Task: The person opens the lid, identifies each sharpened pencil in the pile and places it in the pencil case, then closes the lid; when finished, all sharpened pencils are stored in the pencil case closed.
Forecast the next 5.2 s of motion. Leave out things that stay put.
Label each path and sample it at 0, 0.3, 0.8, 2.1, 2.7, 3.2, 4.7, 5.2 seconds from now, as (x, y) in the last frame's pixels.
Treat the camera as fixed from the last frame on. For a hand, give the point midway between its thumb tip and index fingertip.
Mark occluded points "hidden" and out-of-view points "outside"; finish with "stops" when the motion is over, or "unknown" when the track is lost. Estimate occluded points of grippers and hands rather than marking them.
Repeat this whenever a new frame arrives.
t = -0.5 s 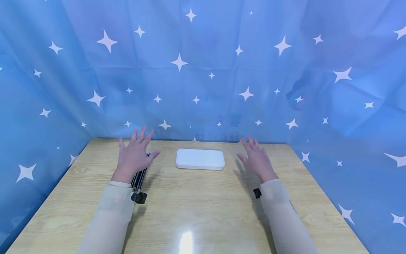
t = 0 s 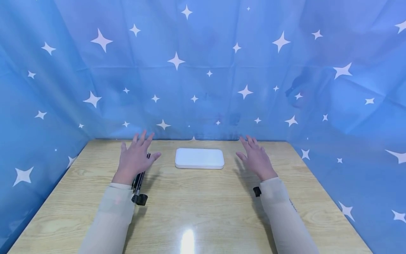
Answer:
left hand: (162, 143) (165, 143) (170, 146) (175, 153) (179, 161) (180, 163) (186, 155) (187, 156)

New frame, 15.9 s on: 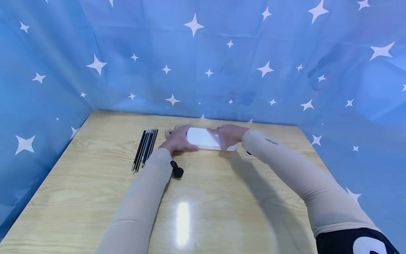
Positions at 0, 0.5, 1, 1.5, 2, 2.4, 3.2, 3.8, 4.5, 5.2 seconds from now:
left hand: (201, 138) (202, 139) (201, 137) (199, 135) (200, 135) (200, 134) (199, 134) (199, 134) (198, 136) (177, 131)
right hand: (219, 139) (220, 139) (225, 136) (232, 125) (235, 118) (237, 113) (240, 118) (235, 141) stops

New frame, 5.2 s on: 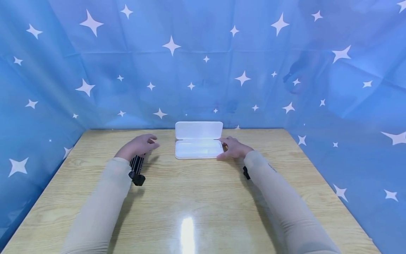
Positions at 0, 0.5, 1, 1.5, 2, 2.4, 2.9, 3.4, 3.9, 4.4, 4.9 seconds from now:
black pencil: (143, 161) (143, 161) (143, 161) (143, 161) (143, 161) (143, 161) (143, 161) (143, 161) (143, 161) (151, 161) (152, 162)
left hand: (163, 141) (156, 141) (157, 142) (158, 140) (156, 140) (155, 141) (156, 142) (155, 145) (153, 147) (156, 149) (155, 151)

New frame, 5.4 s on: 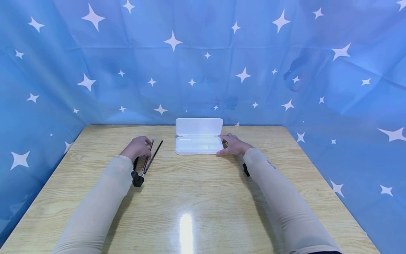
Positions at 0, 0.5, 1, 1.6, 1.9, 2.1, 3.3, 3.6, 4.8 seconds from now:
red pencil: (148, 156) (146, 153) (147, 149) (149, 141) (150, 136) (151, 134) (157, 127) (159, 125) (171, 123)
left hand: (155, 149) (153, 146) (155, 142) (157, 133) (156, 129) (157, 127) (161, 123) (164, 121) (176, 119)

